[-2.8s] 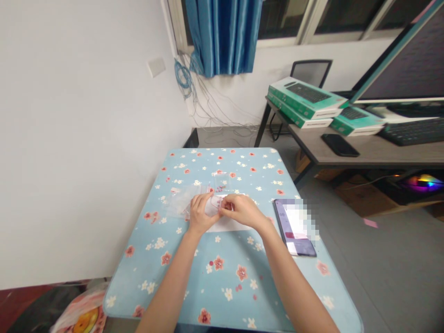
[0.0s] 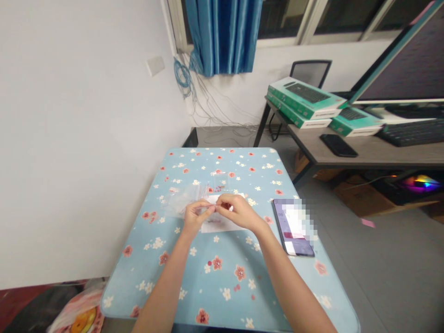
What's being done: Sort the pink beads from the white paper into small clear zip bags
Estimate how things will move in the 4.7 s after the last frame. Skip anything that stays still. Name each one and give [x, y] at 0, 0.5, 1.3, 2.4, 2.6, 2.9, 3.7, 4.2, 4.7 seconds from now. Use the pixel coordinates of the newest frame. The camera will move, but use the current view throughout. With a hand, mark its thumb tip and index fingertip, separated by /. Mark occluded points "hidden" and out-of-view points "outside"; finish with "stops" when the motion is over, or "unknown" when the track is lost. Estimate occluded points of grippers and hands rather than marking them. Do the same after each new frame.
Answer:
small clear zip bag: [215, 215] [215, 212] [217, 211] [222, 180] [221, 180] stops
small clear zip bag: hidden hidden hidden hidden hidden hidden [192, 196] [196, 194] [206, 204]
left hand: [215, 208]/[214, 209] [215, 206]/[217, 207] [212, 203]/[219, 206] [219, 170]/[218, 172] [216, 171]/[217, 170] [210, 172]/[211, 166] [198, 203]/[200, 184] [208, 202]/[201, 180] [219, 208]/[207, 191]
right hand: [215, 207]/[220, 213] [217, 206]/[223, 212] [223, 209]/[231, 214] [229, 185]/[229, 187] [227, 185]/[228, 188] [228, 184]/[230, 182] [204, 200]/[203, 197] [225, 190]/[223, 189] [241, 200]/[240, 198]

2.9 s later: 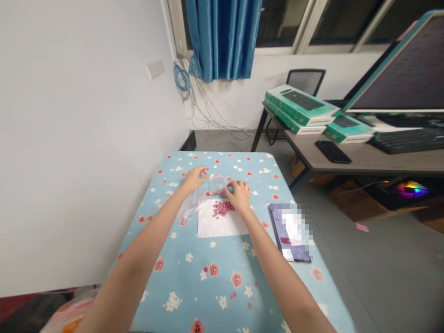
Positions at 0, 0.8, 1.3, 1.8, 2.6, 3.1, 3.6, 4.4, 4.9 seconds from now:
small clear zip bag: hidden [190, 200] [194, 199] [204, 209] stops
left hand: [208, 176]/[209, 170] [195, 207]/[198, 188] [205, 207]/[199, 184] [216, 213]/[205, 195] [219, 216]/[208, 197] stops
right hand: [225, 188]/[228, 187] [201, 204]/[201, 201] [223, 194]/[220, 194] [239, 204]/[237, 203] [235, 202]/[232, 201] [226, 198]/[226, 198] [215, 207]/[214, 207] [235, 201]/[230, 199] [235, 202]/[232, 200]

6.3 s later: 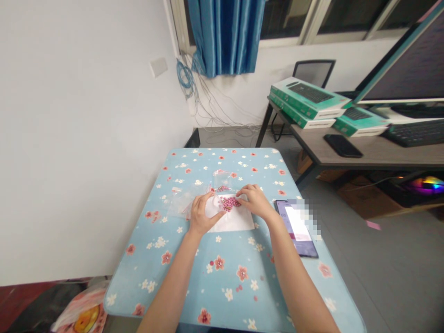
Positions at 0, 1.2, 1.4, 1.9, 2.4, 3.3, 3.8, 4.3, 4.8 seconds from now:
right hand: [239, 199]/[237, 197] [239, 203]/[239, 203] [236, 199]/[235, 199] [221, 202]/[220, 202] [241, 203]/[239, 203] [238, 202]/[239, 203] [227, 200]/[226, 201] [224, 203]/[223, 205] [241, 203]/[240, 203]

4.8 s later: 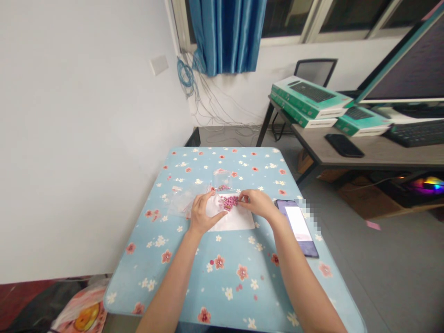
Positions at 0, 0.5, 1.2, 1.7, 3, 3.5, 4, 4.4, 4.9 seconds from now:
left hand: [225, 211]/[215, 193] [225, 210]/[215, 193] [225, 211]/[215, 193] [227, 212]/[216, 193] [225, 211]/[215, 193] [225, 211]/[214, 192] [225, 211]/[214, 192] [224, 210]/[214, 192] [217, 205]/[211, 193]
right hand: [242, 203]/[240, 202] [240, 204]/[239, 204] [238, 202]/[239, 203] [229, 201]/[229, 203] [244, 202]/[244, 202] [233, 200]/[234, 201] [222, 204]/[224, 206] [223, 204]/[229, 209] [226, 207]/[228, 212]

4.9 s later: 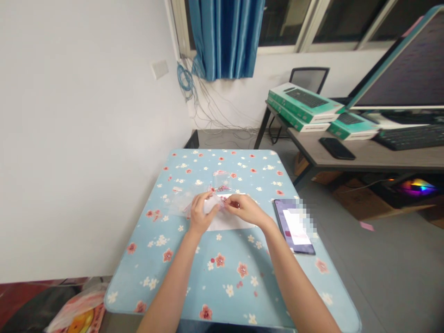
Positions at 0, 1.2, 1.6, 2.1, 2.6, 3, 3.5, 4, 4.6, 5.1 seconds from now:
small clear zip bag: [212, 204] [221, 214] [222, 215] [223, 216] [224, 213] [226, 193] [223, 179] stops
left hand: [218, 204]/[212, 193] [219, 204]/[219, 204] [220, 204]/[219, 205] [221, 206]/[220, 206] [218, 203]/[225, 209] [221, 183]/[226, 190] [222, 168]/[219, 172] [217, 172]/[217, 172] [204, 199]/[206, 183] [205, 205]/[208, 187]
right hand: [226, 206]/[228, 211] [226, 204]/[226, 209] [224, 205]/[224, 210] [224, 206]/[221, 210] [228, 204]/[228, 211] [229, 182]/[229, 187] [228, 169]/[228, 173] [230, 171]/[229, 173] [226, 181]/[226, 183] [211, 195]/[209, 196]

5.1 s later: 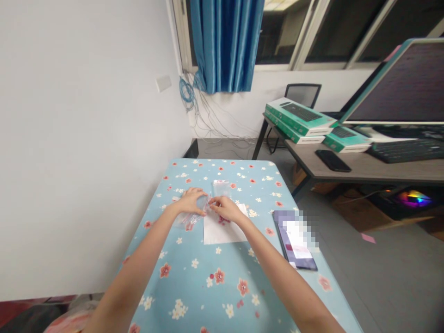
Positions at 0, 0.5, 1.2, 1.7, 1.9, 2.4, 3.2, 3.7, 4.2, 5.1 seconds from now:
small clear zip bag: [201, 203] [207, 202] [211, 213] [210, 215] [210, 213] [210, 214] stops
left hand: [205, 216]/[207, 197] [214, 210]/[213, 194] [223, 219]/[214, 205] [223, 219]/[213, 205] [223, 219]/[213, 204] [222, 219]/[213, 204] [222, 222]/[216, 206] stops
right hand: [211, 206]/[208, 207] [212, 205]/[209, 204] [226, 217]/[226, 215] [239, 212]/[237, 209] [238, 212]/[236, 206] [237, 213]/[236, 209] [226, 214]/[224, 213] [241, 209]/[238, 206] [237, 210]/[233, 208] [221, 213]/[219, 212]

